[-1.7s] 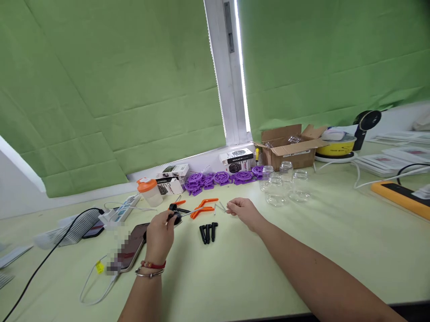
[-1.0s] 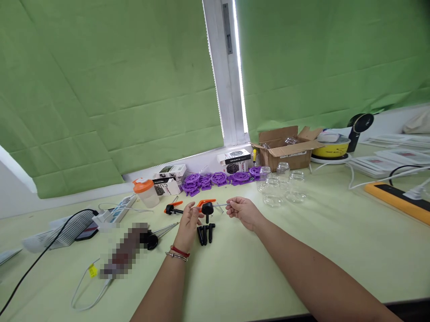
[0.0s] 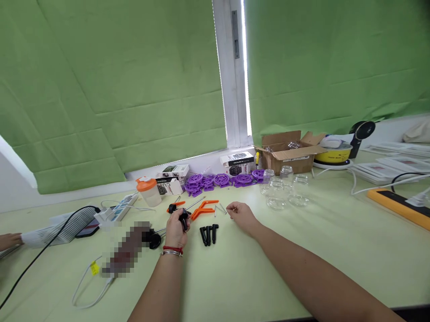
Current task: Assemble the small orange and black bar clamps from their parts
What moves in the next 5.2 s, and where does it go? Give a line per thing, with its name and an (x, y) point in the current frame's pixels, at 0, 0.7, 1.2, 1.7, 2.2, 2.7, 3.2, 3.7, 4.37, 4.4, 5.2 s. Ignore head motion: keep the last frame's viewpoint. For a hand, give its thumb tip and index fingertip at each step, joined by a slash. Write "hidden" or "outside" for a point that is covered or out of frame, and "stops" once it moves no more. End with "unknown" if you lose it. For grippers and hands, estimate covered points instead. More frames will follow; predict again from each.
black clamp body with metal rod: (183, 218) (187, 216) (188, 215) (200, 218) (203, 219) (203, 219) (203, 220) (203, 218) stops
bent orange clamp lever: (208, 202) (208, 202) (210, 196) (226, 199) (224, 202) (222, 206) (221, 206) (220, 209) stops
left hand: (183, 209)/(184, 211) (186, 207)/(188, 209) (188, 207)/(189, 210) (201, 209)/(202, 211) (204, 210)/(205, 211) (205, 211)/(206, 212) (206, 211)/(207, 212) (206, 212)/(207, 211) (208, 214)/(209, 210) stops
right hand: (228, 211)/(227, 211) (215, 201)/(214, 202) (222, 197)/(220, 200) (237, 206)/(239, 207) (234, 211)/(238, 212) (232, 215)/(236, 215) (231, 217)/(235, 216) (230, 220)/(233, 219) (230, 222)/(232, 220) stops

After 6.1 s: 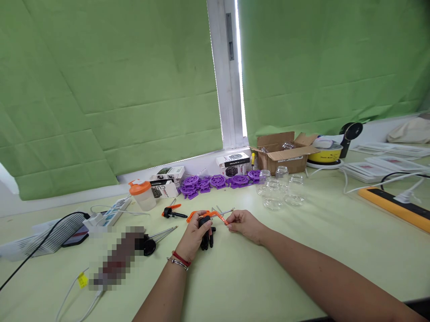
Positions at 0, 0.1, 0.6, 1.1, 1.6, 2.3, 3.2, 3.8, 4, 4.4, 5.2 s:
black clamp body with metal rod: (204, 222) (204, 222) (205, 222) (206, 223) (207, 223) (207, 223) (207, 223) (208, 223) (207, 223) (197, 217) (189, 214)
bent orange clamp lever: (216, 214) (216, 215) (216, 215) (215, 216) (215, 217) (215, 217) (215, 218) (215, 217) (215, 217) (206, 213) (195, 208)
left hand: (210, 221)/(208, 213) (211, 221)/(209, 213) (211, 221)/(209, 213) (212, 222)/(210, 213) (213, 223)/(210, 214) (213, 223)/(211, 213) (213, 223)/(211, 213) (213, 223)/(212, 214) (213, 223)/(212, 214) (202, 215)/(201, 210) (192, 210)/(192, 208)
right hand: (227, 227)/(230, 224) (227, 228)/(230, 225) (227, 228)/(229, 226) (227, 230)/(228, 228) (226, 230)/(228, 227) (226, 230)/(228, 228) (226, 231)/(228, 229) (226, 231)/(227, 229) (226, 231)/(228, 229) (229, 224)/(229, 224) (226, 215)/(224, 218)

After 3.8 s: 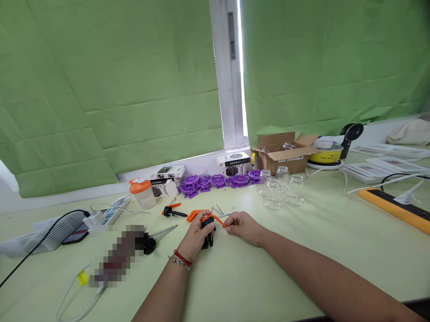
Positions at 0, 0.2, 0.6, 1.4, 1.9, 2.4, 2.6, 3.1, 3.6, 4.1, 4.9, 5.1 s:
black clamp body with metal rod: (208, 222) (208, 222) (198, 216) (189, 213) (190, 214) (193, 214) (196, 215) (211, 224) (216, 228) (219, 231) stops
bent orange clamp lever: (215, 216) (215, 216) (206, 212) (196, 207) (197, 207) (200, 208) (206, 210) (220, 219) (224, 224) (228, 228) stops
thin metal pin: hidden hidden (220, 209) (220, 209) (220, 209) (224, 203) (229, 196) (227, 195) (219, 212) (220, 216) (216, 220) (215, 222)
left hand: (213, 222)/(212, 213) (213, 222)/(212, 214) (202, 214)/(201, 209) (192, 209)/(192, 207) (193, 210)/(193, 207) (196, 210)/(195, 208) (199, 212)/(199, 209) (215, 223)/(216, 214) (221, 229)/(222, 217) (224, 234)/(226, 222) (224, 234)/(224, 229) (224, 234)/(224, 228)
right hand: (226, 231)/(227, 228) (226, 230)/(228, 228) (229, 223)/(229, 223) (226, 214)/(224, 217) (232, 216)/(228, 219) (232, 207)/(226, 207) (238, 198)/(233, 197) (236, 191)/(234, 190) (225, 205)/(222, 205) (222, 208)/(220, 207) (218, 218)/(214, 218) (219, 220)/(215, 221)

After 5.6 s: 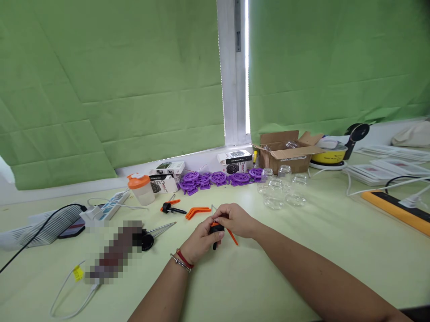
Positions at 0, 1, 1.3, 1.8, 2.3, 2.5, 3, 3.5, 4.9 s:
black clamp body with metal rod: (217, 229) (214, 229) (210, 225) (195, 212) (193, 213) (193, 213) (191, 212) (191, 212) (195, 214)
bent orange clamp lever: (228, 231) (230, 235) (209, 220) (200, 205) (199, 204) (198, 203) (197, 203) (197, 202) (200, 204)
black plastic tube sleeve: (210, 235) (210, 235) (210, 235) (210, 235) (214, 227) (217, 226) (216, 220) (214, 220) (211, 221)
left hand: (223, 232)/(224, 227) (222, 230)/(223, 222) (220, 226)/(221, 214) (198, 208)/(199, 205) (199, 209)/(201, 211) (199, 209)/(200, 211) (198, 209)/(199, 211) (197, 209)/(198, 210) (201, 211)/(202, 212)
right hand: (219, 220)/(214, 221) (220, 223)/(212, 226) (219, 220)/(209, 222) (217, 233)/(213, 237) (219, 234)/(218, 235) (224, 230)/(221, 228) (221, 224)/(217, 223) (220, 221)/(217, 227) (219, 224)/(214, 227)

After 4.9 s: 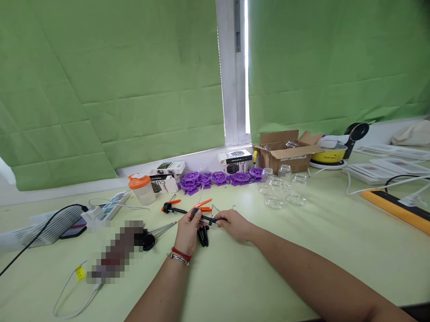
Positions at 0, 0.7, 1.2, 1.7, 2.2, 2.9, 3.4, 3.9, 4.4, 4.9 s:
black clamp body with metal rod: (196, 214) (197, 214) (197, 214) (197, 214) (195, 211) (197, 204) (196, 202) (197, 205) (200, 203) (200, 204)
left hand: (202, 211)/(203, 212) (204, 211)/(204, 213) (203, 211)/(204, 210) (204, 211)/(205, 212) (194, 208)/(194, 206) (198, 209)/(194, 199) unknown
right hand: (219, 223)/(215, 227) (220, 222)/(216, 227) (220, 222)/(215, 227) (219, 221)/(214, 225) (217, 223)/(214, 228) (211, 219)/(212, 226) (210, 220)/(210, 227) (211, 220)/(210, 228) (214, 214)/(210, 221) (214, 214)/(211, 222)

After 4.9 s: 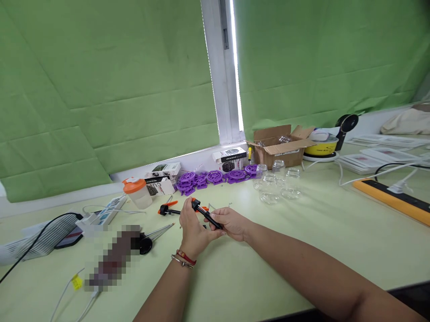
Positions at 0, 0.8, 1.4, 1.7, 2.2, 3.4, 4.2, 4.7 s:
black clamp body with metal rod: (196, 205) (199, 206) (199, 207) (199, 207) (200, 207) (199, 209) (199, 209) (200, 212)
left hand: (218, 228)/(193, 198) (222, 227)/(196, 198) (220, 226)/(196, 199) (222, 227)/(197, 199) (222, 228)/(197, 199) (221, 225)/(197, 203) (220, 225)/(199, 203) (221, 226)/(201, 206)
right hand: (209, 214)/(207, 222) (210, 214)/(209, 221) (210, 214)/(209, 221) (210, 214)/(210, 222) (210, 215)/(209, 222) (211, 215)/(207, 220) (234, 203)/(230, 201) (234, 203)/(232, 205)

